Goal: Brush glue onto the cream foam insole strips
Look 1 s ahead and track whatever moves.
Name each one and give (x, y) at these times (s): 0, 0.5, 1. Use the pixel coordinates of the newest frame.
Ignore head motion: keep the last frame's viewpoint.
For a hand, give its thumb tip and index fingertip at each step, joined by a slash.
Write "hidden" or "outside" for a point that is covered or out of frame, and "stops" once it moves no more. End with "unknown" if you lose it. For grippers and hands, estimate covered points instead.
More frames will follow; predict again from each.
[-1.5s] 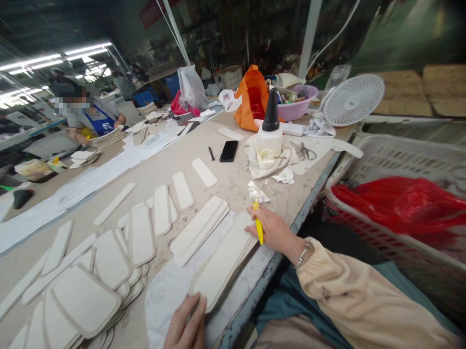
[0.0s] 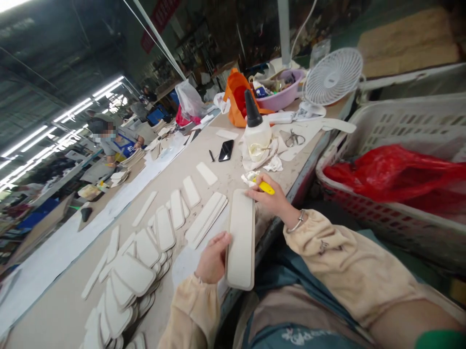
layered cream and beige insole: (241, 239) (253, 242) (250, 249)
left hand: (231, 235)/(238, 239) (260, 272)/(262, 264) (256, 276)/(260, 269)

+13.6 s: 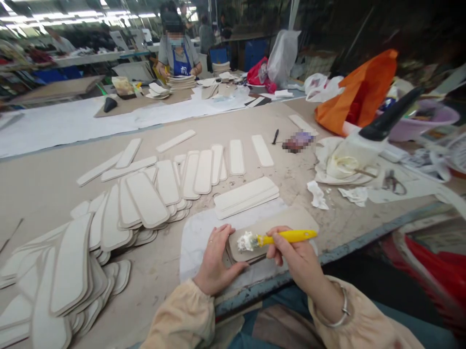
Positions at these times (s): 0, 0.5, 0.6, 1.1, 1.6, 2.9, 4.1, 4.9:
yellow-handled glue brush: (278, 238) (292, 229) (306, 225) (342, 224) (276, 244) (344, 219) (279, 238) (387, 222)
left hand: (246, 263)/(232, 228) (244, 260)/(233, 229) (243, 259)/(233, 229) (244, 259)/(234, 230) (245, 260)/(233, 228) (243, 258)/(235, 231) (245, 263)/(231, 228) (229, 204)/(227, 195)
right hand: (274, 233)/(268, 237) (289, 224)/(283, 237) (302, 221)/(296, 237) (334, 220)/(324, 224) (273, 239)/(268, 253) (340, 214)/(327, 229) (273, 235)/(269, 239) (401, 219)/(393, 219)

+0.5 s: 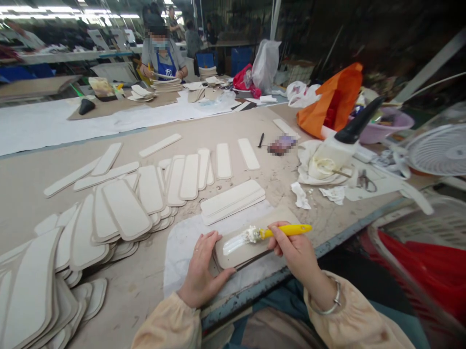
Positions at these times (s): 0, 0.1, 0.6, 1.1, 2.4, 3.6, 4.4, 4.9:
yellow-handled glue brush: (277, 232) (289, 227) (322, 224) (261, 248) (323, 219) (264, 242) (360, 219) (365, 221)
left hand: (231, 267)/(219, 235) (230, 266)/(219, 235) (231, 266)/(220, 236) (232, 267)/(219, 235) (230, 265)/(221, 237) (232, 270)/(217, 234) (216, 209)/(213, 200) (210, 197)/(208, 191)
right hand: (273, 227)/(269, 240) (286, 223)/(281, 239) (314, 221)/(306, 225) (257, 243)/(254, 258) (319, 214)/(309, 229) (258, 239)/(255, 243) (371, 217)/(364, 217) (381, 218)/(369, 219)

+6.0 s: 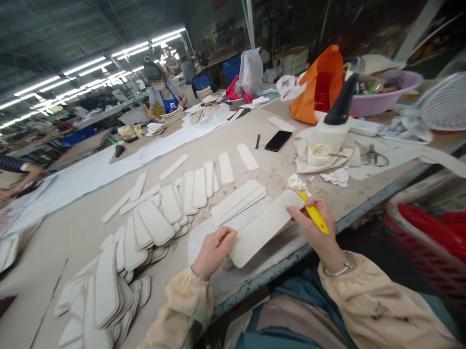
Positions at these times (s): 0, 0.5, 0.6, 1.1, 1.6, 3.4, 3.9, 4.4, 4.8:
yellow-handled glue brush: (310, 206) (301, 206) (301, 207) (301, 211) (309, 206) (307, 212) (318, 205) (324, 176) (336, 175)
beige insole backing piece: (261, 233) (261, 233) (261, 233) (261, 233) (261, 233) (261, 233) (262, 231) (270, 232) (303, 237)
cream foam insole strip: (265, 228) (260, 226) (262, 226) (259, 228) (258, 229) (263, 230) (263, 228) (275, 230) (313, 235)
left hand: (233, 235)/(234, 240) (215, 251)/(218, 250) (218, 254)/(222, 251) (225, 260)/(234, 251) (224, 260)/(234, 251) unknown
right hand: (289, 209)/(305, 206) (284, 209)/(297, 206) (284, 210)/(297, 206) (284, 213)/(297, 209) (295, 208)/(303, 208) (297, 216)/(300, 211) (297, 207)/(312, 203) (305, 182)/(316, 179) (317, 181)/(327, 176)

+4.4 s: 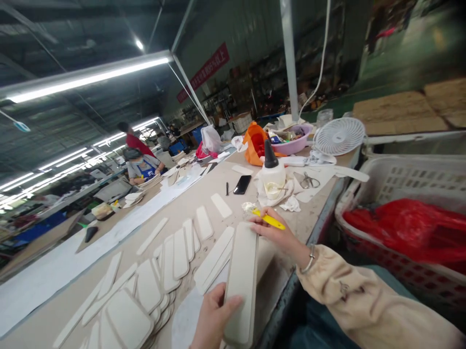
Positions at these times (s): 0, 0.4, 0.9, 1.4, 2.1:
yellow-handled glue brush: (265, 217) (275, 213) (281, 213) (284, 214) (284, 219)
beige insole backing piece: (242, 285) (271, 280) (278, 282) (279, 283) (283, 290)
cream foam insole strip: (242, 282) (270, 276) (278, 278) (279, 281) (282, 288)
left hand: (241, 297)/(240, 295) (264, 299)/(286, 305) (288, 312)/(293, 314) (286, 312)/(288, 314) (268, 292)/(282, 289)
right hand: (253, 227)/(263, 220) (264, 222)/(271, 215) (269, 223)/(277, 215) (271, 224)/(279, 216) (271, 228)/(279, 219)

